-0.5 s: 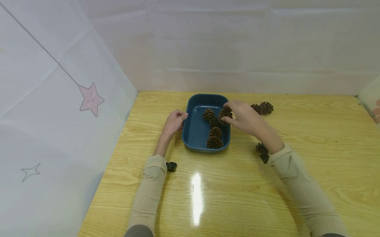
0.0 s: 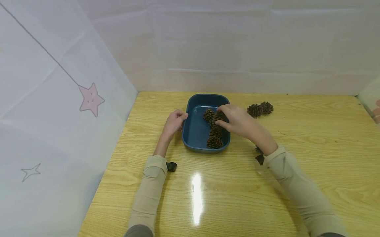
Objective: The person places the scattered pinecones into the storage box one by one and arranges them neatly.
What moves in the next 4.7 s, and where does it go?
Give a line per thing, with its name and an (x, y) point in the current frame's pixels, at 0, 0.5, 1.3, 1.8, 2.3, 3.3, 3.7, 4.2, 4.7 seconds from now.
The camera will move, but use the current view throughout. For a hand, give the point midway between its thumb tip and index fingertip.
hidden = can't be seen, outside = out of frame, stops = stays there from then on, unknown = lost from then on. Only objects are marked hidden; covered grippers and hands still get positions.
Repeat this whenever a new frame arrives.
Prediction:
brown pinecone: (220, 118) (215, 123) (206, 130) (201, 132) (202, 138) stops
brown pinecone: (258, 149) (258, 149) (258, 149) (258, 149) (258, 149) (258, 149) (258, 149) (271, 146) (270, 146)
right hand: (212, 118) (206, 122) (197, 130) (193, 134) (196, 135) (242, 126) (251, 135) (254, 146) (254, 147)

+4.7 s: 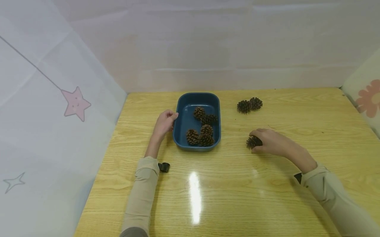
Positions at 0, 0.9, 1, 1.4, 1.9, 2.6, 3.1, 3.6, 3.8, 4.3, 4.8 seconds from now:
brown pinecone: (255, 142) (254, 135) (255, 133) (254, 128) (254, 126) (250, 120) (248, 116) (246, 111) (244, 109) (240, 108) (233, 106)
right hand: (245, 143) (245, 136) (246, 135) (245, 129) (245, 126) (242, 121) (240, 116) (236, 110) (235, 108) (231, 108) (225, 106)

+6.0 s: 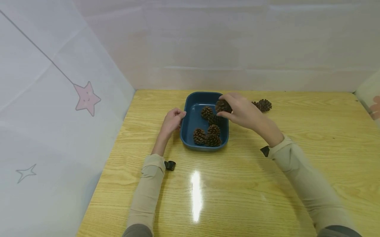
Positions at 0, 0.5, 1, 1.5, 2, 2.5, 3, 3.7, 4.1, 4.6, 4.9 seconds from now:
brown pinecone: (223, 107) (215, 111) (210, 115) (207, 117) (205, 119) (197, 122) stops
brown pinecone: (255, 105) (255, 105) (255, 105) (255, 105) (255, 105) (255, 105) (255, 105) (255, 105) (253, 108) (252, 111) (252, 112)
right hand: (214, 108) (207, 112) (202, 115) (199, 118) (197, 119) (196, 119) (213, 109) (244, 104) (247, 108) (246, 112) (245, 112)

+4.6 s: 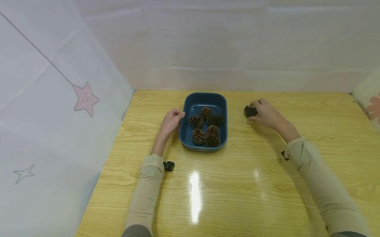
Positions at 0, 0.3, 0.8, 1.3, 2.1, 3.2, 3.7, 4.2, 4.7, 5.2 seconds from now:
brown pinecone: (251, 111) (251, 112) (250, 112) (252, 111) (253, 108) hidden (252, 104) (251, 103) (249, 101) (245, 100)

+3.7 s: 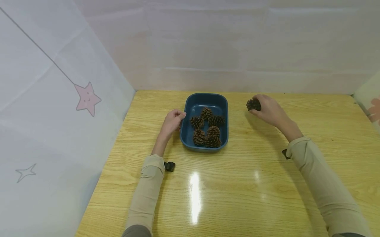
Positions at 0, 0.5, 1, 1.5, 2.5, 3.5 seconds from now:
brown pinecone: (254, 105) (253, 104) (251, 102) (247, 100) (239, 98) (227, 98)
right hand: (247, 106) (245, 104) (243, 102) (240, 101) (232, 98) (221, 98)

